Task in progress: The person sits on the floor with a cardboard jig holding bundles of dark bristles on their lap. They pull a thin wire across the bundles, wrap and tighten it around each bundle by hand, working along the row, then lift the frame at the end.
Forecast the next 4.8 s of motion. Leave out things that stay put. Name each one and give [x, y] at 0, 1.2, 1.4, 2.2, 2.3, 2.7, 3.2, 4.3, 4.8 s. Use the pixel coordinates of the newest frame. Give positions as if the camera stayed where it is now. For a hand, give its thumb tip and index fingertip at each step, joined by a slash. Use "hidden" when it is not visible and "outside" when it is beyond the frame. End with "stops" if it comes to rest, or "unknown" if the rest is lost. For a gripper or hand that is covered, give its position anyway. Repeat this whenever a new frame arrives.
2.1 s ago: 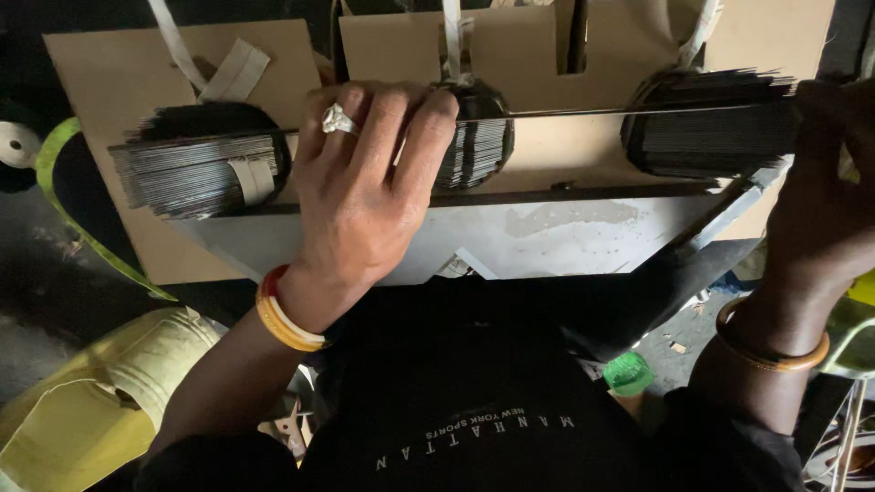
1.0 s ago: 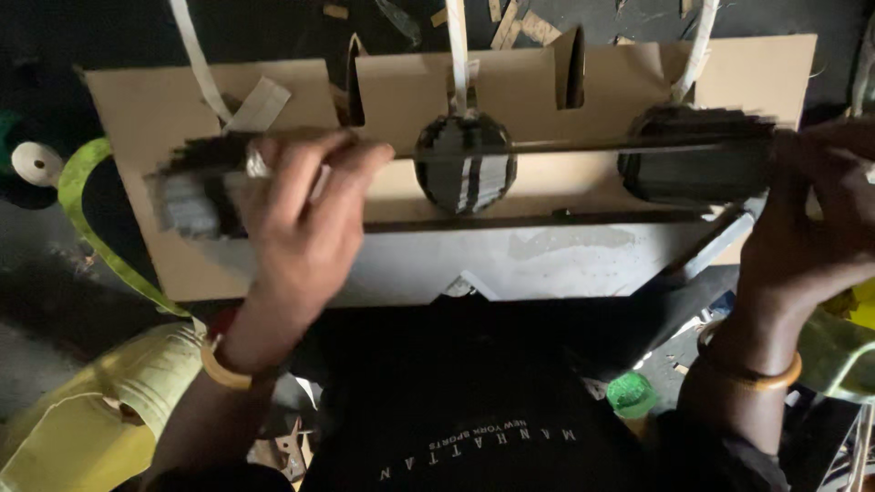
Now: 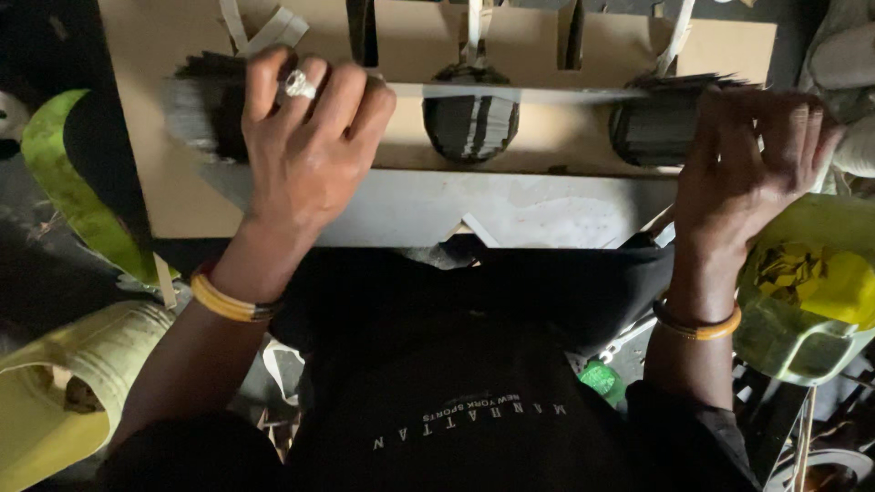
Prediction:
thin grey notched metal sheet: [462, 200] [488, 202] [463, 197] [405, 82] [404, 82] [408, 85] stops
left hand: [356, 88]/[362, 92] [438, 223]/[436, 180] [405, 199]/[404, 173] [130, 22]/[96, 4] [134, 29]/[98, 8] [137, 24]/[102, 12] [130, 38]/[106, 28] [158, 33]/[149, 35] [148, 54]/[139, 45]
right hand: [718, 113]/[713, 102] [491, 225]/[523, 175] [528, 209]/[547, 197] [517, 112]/[518, 90] [519, 112]/[518, 91] [506, 108]/[513, 92] [523, 118]/[521, 101] [520, 105]/[519, 89] [522, 102]/[512, 83]

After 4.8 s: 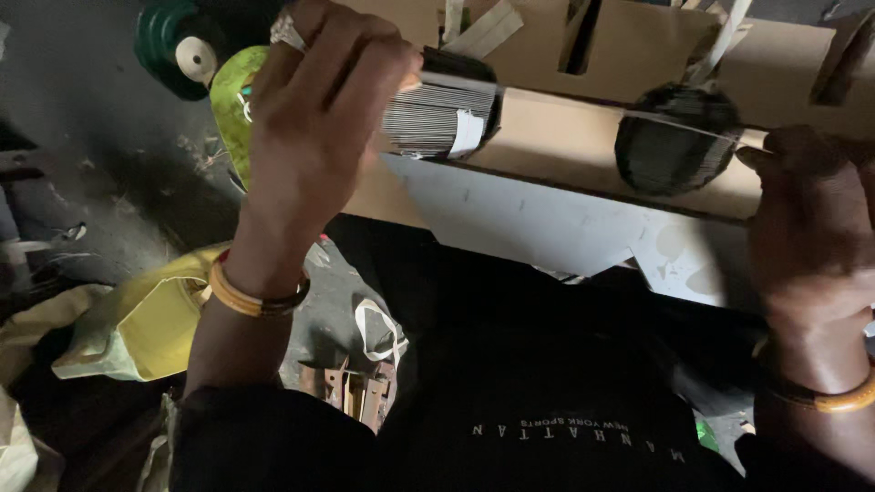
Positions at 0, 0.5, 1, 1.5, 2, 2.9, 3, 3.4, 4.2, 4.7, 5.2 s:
thin grey notched metal sheet: [604, 107] [630, 110] [632, 112] [638, 104] [638, 107] [627, 111] [633, 109] [662, 114] [675, 109] [691, 119] [689, 120]
left hand: [391, 85]/[393, 81] [417, 69]/[361, 16] [405, 77]/[394, 81] [404, 84]/[397, 91] [405, 87]/[398, 100] [400, 93]/[390, 95] [399, 93]/[377, 94] [447, 60]/[422, 55] [489, 74]/[462, 71] [470, 82]/[469, 84] [494, 85]/[493, 91]
right hand: [778, 173]/[778, 151] [784, 178]/[791, 154] [806, 212]/[793, 201] [794, 178]/[794, 164] [800, 176]/[791, 162] [755, 180]/[778, 158] [759, 182]/[782, 156] [803, 183]/[855, 145] [874, 157]/outside outside outside

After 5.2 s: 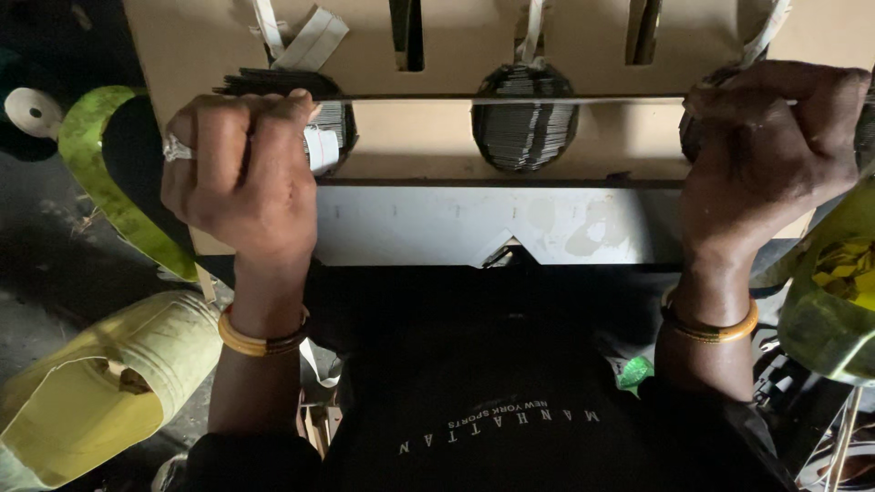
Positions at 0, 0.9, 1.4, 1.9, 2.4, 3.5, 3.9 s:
thin grey notched metal sheet: [517, 100] [527, 106] [528, 114] [528, 114] [528, 114] hidden hidden
thin grey notched metal sheet: [513, 217] [513, 217] [510, 226] [512, 225] [520, 225] [563, 189] [608, 100]
left hand: [300, 98]/[299, 104] [309, 112]/[311, 118] [493, 276]/[474, 194] [494, 263]/[474, 195] [504, 265]/[484, 198] [549, 167]/[629, 150] [596, 82]/[688, 52]
right hand: [719, 123]/[701, 121] [700, 123]/[690, 133] [527, 277]/[569, 201] [534, 280]/[560, 203] [539, 272]/[571, 204] outside outside

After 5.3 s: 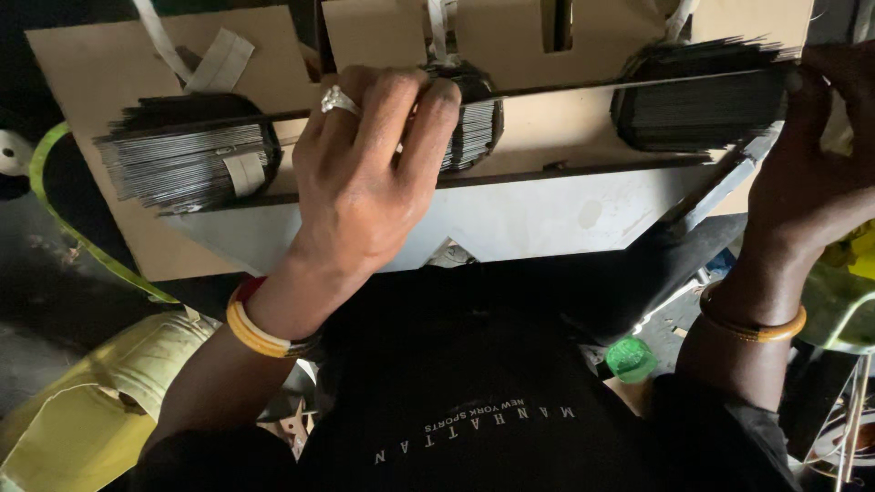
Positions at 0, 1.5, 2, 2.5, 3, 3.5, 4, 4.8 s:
thin grey notched metal sheet: [462, 101] [440, 102] [432, 110] [432, 110] [432, 110] hidden hidden hidden
thin grey notched metal sheet: [448, 217] [448, 217] [448, 217] [448, 218] [457, 225] [388, 181] [332, 119] [364, 101]
left hand: [416, 91]/[433, 83] [266, 129]/[268, 141] [409, 238]/[390, 178] [425, 268]/[393, 194] [420, 260]/[401, 223] [181, 193]/[168, 180] [42, 138]/[16, 134] [65, 154]/[58, 148]
right hand: [804, 102]/[797, 81] [690, 110]/[682, 110] [570, 211]/[580, 166] [461, 254]/[471, 199] [466, 257]/[495, 212] [505, 205]/[504, 194] [435, 145]/[439, 128] [477, 123]/[482, 100]

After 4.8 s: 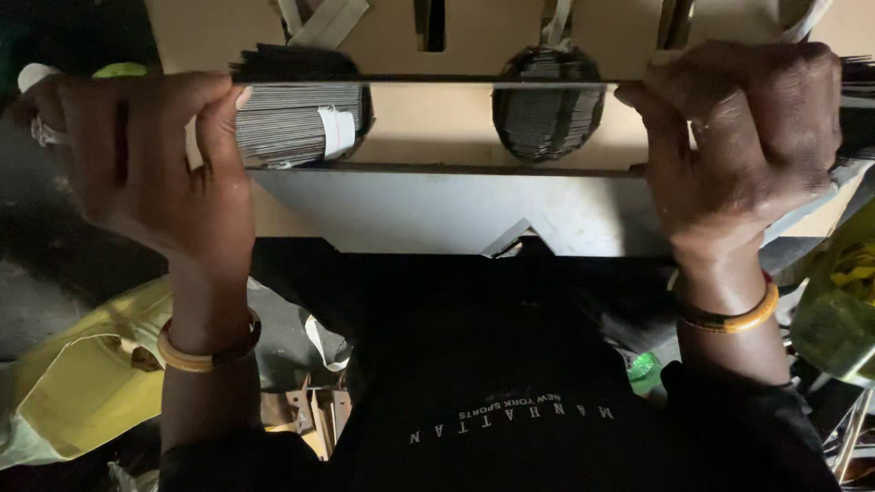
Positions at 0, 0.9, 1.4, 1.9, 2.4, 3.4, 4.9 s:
thin grey notched metal sheet: [506, 81] [530, 89] [542, 91] [544, 93] [545, 95] [545, 95] hidden
thin grey notched metal sheet: [525, 204] [525, 204] [525, 204] [525, 204] [526, 220] [517, 204] [587, 114]
left hand: [221, 99]/[215, 93] [286, 105]/[285, 94] [314, 93]/[323, 94] [318, 98]/[326, 88] [505, 262]/[497, 183] [483, 227]/[503, 212] [631, 108]/[700, 80]
right hand: [642, 116]/[667, 93] [665, 110]/[649, 96] [693, 122]/[674, 108] [675, 107]/[673, 116] [540, 257]/[573, 191] [761, 232]/[732, 222] outside

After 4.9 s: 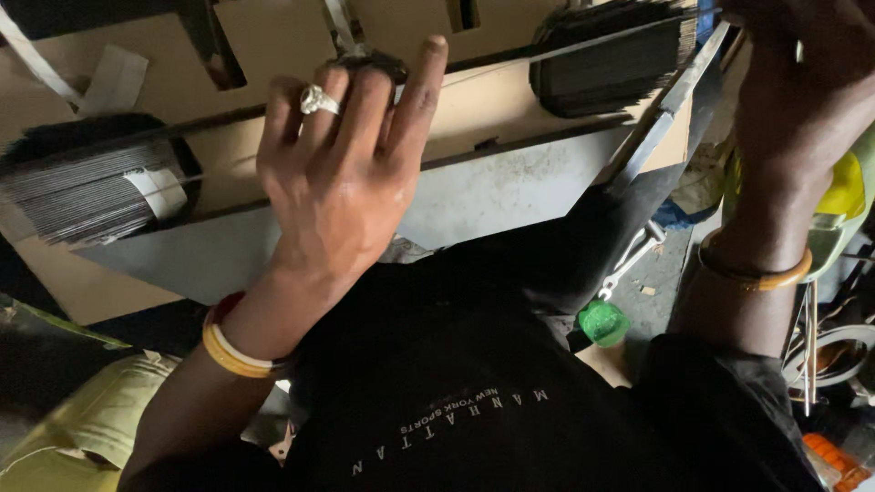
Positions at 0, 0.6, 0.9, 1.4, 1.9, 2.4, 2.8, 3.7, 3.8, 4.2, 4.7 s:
thin grey notched metal sheet: [390, 104] [390, 81] [388, 81] [377, 86] [372, 82] [370, 77] [367, 79] [367, 79] [367, 79] hidden hidden
thin grey notched metal sheet: [399, 219] [399, 219] [399, 219] [399, 219] [399, 219] [399, 219] [399, 219] [379, 213] [363, 210] [288, 181] [208, 109]
left hand: [399, 90]/[432, 48] [346, 71]/[350, 53] [337, 82]/[340, 68] [219, 130]/[211, 121] [193, 131]/[193, 136] [156, 133]/[170, 153] [376, 234]/[318, 154] [375, 248]/[334, 196] [358, 242]/[342, 217] [50, 186]/[29, 200] outside
right hand: [787, 25]/outside [735, 37]/[714, 12] [721, 40]/[695, 30] [658, 52]/[644, 42] [626, 55]/[614, 54] [615, 43]/[604, 44] [496, 167]/[500, 131] [428, 240]/[431, 191] [444, 225]/[453, 182] [461, 164]/[463, 149] [432, 117]/[426, 97]

